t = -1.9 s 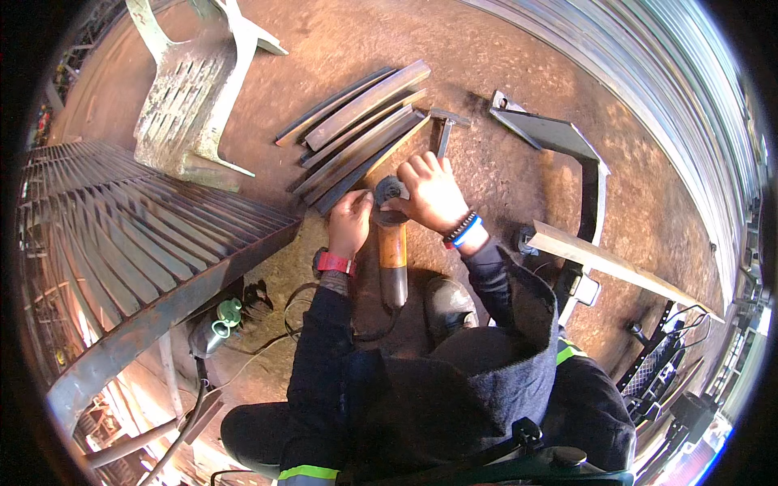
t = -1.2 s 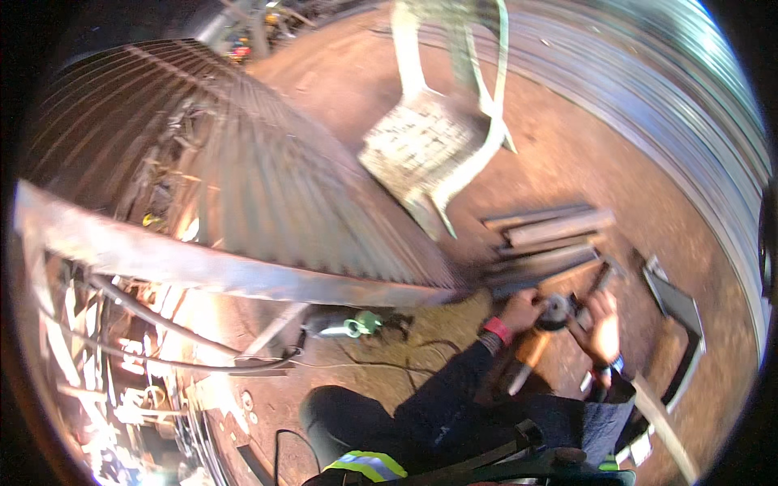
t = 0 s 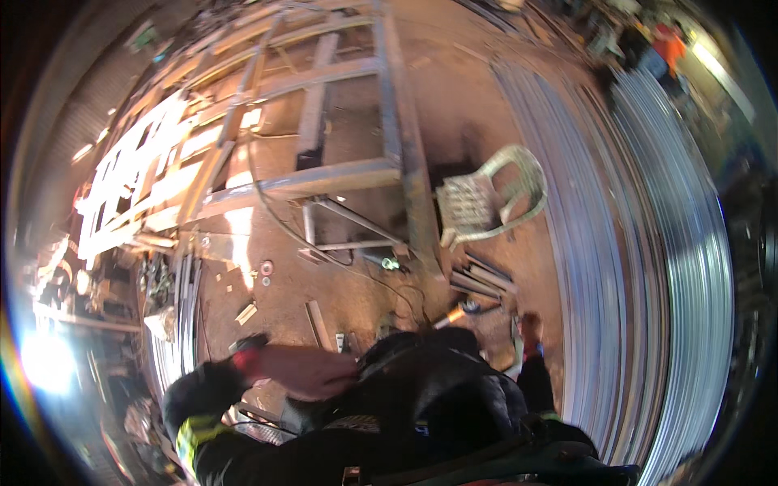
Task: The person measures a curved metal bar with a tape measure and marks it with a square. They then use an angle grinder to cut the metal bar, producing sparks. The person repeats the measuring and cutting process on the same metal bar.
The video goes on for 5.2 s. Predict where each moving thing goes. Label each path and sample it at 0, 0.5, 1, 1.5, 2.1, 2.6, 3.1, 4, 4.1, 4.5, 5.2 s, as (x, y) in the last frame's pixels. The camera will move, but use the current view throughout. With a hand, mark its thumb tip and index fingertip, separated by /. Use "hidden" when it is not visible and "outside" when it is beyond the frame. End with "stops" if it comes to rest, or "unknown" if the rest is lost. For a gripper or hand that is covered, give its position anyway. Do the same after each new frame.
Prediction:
left hand: (347, 390)/(355, 384) (274, 380)/(278, 372) (250, 354)/(259, 348) (229, 360)/(238, 356) (265, 351)/(278, 355) (272, 373)/(282, 370) (299, 415)/(304, 410) (390, 84)/(395, 81) (384, 64)/(385, 62) (368, 36)/(367, 34) (385, 20)/(387, 16)
right hand: (520, 316)/(520, 319) (560, 284)/(554, 279) (444, 470)/(439, 459) (418, 475)/(425, 471) outside outside (506, 485)/outside (422, 149)/(433, 154) (400, 143)/(423, 144) (400, 151)/(416, 153) (411, 144)/(427, 143)

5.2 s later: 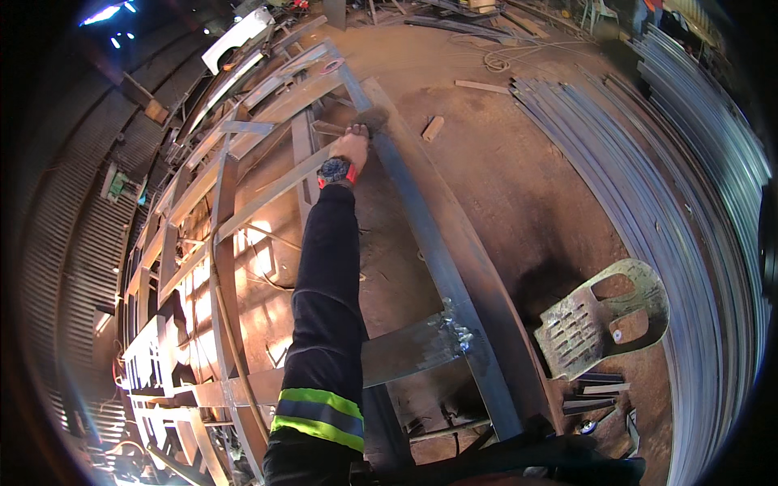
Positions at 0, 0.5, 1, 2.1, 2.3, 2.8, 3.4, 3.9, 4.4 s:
orange angle grinder: (586, 429) (586, 429) (586, 429) (586, 429) (586, 429) (586, 429) (586, 429) (571, 441) (570, 439)
large dark cutting disc: (371, 119) (362, 121) (372, 122) hidden hidden (582, 471) (586, 424) stops
grinder lock nut: hidden hidden hidden hidden hidden hidden (617, 437) (601, 432) (588, 425)
left hand: (362, 141)/(361, 129) (349, 119)/(344, 122) (357, 120)/(356, 117) unknown
right hand: (530, 457)/(550, 440) (525, 465)/(548, 446) (519, 472)/(546, 453) outside outside (608, 473)/(610, 467) (617, 440)/(620, 432) (598, 436)/(603, 430) (586, 428)/(591, 423)

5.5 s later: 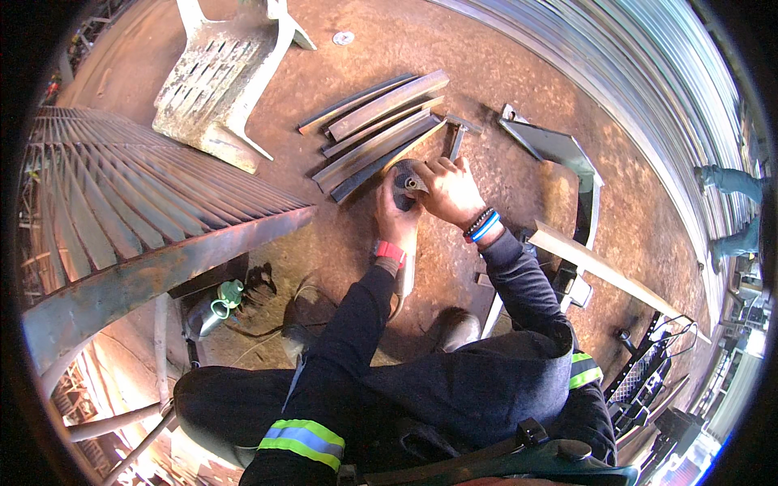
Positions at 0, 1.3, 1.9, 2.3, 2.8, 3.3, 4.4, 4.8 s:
orange angle grinder: (407, 241) (410, 241) (410, 237) (413, 237) (428, 247) (436, 247) (412, 278) (412, 278)
large dark cutting disc: (407, 183) (408, 185) (408, 182) (404, 183) (447, 186) hidden (439, 236) (439, 236)
left hand: (424, 201)/(391, 168) (420, 199)/(392, 169) (420, 198)/(390, 169) (421, 197)/(392, 169) (436, 218)/(414, 186) (432, 217)/(416, 193) (528, 259)/(543, 234) (562, 253)/(578, 240)
right hand: (414, 190)/(418, 173) (413, 198)/(421, 178) (413, 192)/(420, 169) (403, 189)/(414, 174) (441, 205)/(452, 188) (429, 189)/(444, 184) (477, 248)/(481, 238) (457, 280)/(460, 259)

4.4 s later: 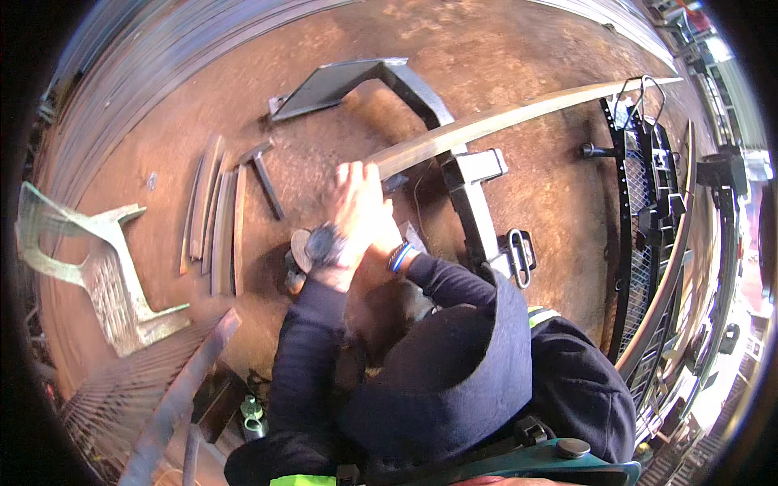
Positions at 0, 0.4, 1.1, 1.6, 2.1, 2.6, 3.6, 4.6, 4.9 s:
long rusty metal bar: (498, 119) (517, 113) (388, 139) (337, 165) stops
tape measure with green blade: (394, 183) (394, 183) (394, 183) (394, 183) (394, 183) (394, 183) (385, 185) (341, 217) (342, 180)
left hand: (382, 201)/(369, 169) (429, 151)/(431, 125) (233, 240)/(236, 207) (214, 302)/(201, 274) outside outside/(214, 485) (377, 224)/(377, 230) (248, 240)/(250, 243) (178, 270)/(182, 268)
right hand: (354, 226)/(352, 214) (354, 271)/(344, 252) (364, 305)/(353, 300) (421, 233)/(430, 242) (633, 436)/(649, 476) (601, 424)/(598, 434) (375, 194)/(395, 170) (337, 221)/(343, 215) (345, 190)/(351, 178)

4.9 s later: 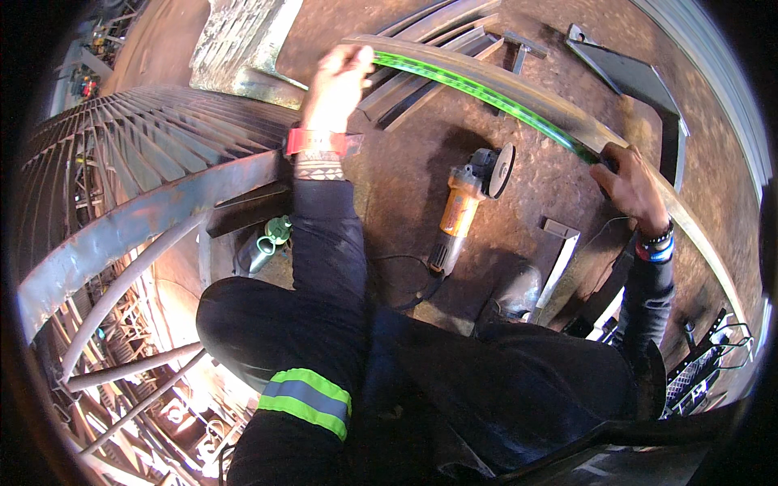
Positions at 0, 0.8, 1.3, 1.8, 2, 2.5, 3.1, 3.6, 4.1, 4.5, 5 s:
long rusty metal bar: (583, 126) (583, 126) (583, 126) (583, 126) (583, 126) (583, 126) (583, 126) (583, 126) (583, 126) (627, 165) (598, 138)
tape measure with green blade: (611, 168) (603, 132) (654, 187) (640, 204) (640, 210) (649, 214) (650, 212) (651, 214) (644, 210) (583, 200) (583, 200)
white chalk marker: hidden hidden hidden hidden hidden (537, 128) (531, 117) (529, 114) hidden hidden hidden
left hand: (369, 50)/(371, 52) (333, 42)/(329, 42) (539, 125)/(528, 80) (613, 199)/(630, 166) (618, 200)/(633, 170) (619, 203)/(635, 174) (620, 201)/(641, 176) (622, 201)/(641, 175) (617, 197)/(633, 175) (562, 104)/(588, 88) (437, 82)/(456, 45)
right hand: (595, 171)/(601, 166) (585, 119)/(598, 124) (642, 169)/(655, 179) (656, 188)/(672, 199) (648, 224)/(652, 194) (538, 145)/(551, 143) (519, 129)/(531, 126) (516, 126)/(530, 122) (639, 223)/(647, 209) (549, 267)/(562, 269) (557, 265)/(563, 268)

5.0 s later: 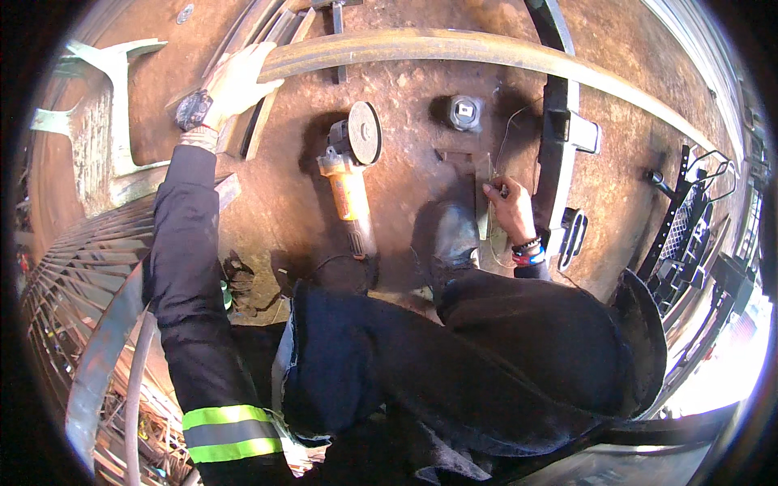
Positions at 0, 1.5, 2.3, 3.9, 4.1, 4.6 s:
long rusty metal bar: (468, 46) (501, 58) (496, 57) (491, 56) (501, 60) (491, 64)
metal try square: (483, 185) (404, 74) (400, 76) (401, 74) (393, 71) (392, 72)
white chalk marker: hidden hidden hidden (416, 96) (390, 105) (416, 67)
left hand: (270, 87)/(271, 43) (353, 69)/(380, 36) (349, 75)/(381, 35) (355, 67)/(381, 37) (352, 48)/(366, 31) (355, 67)/(364, 36)
right hand: (484, 188)/(493, 187) (397, 76)/(402, 85) (398, 76)/(401, 81) (421, 104)/(428, 93) (401, 112)/(395, 110) (433, 80)/(423, 70)

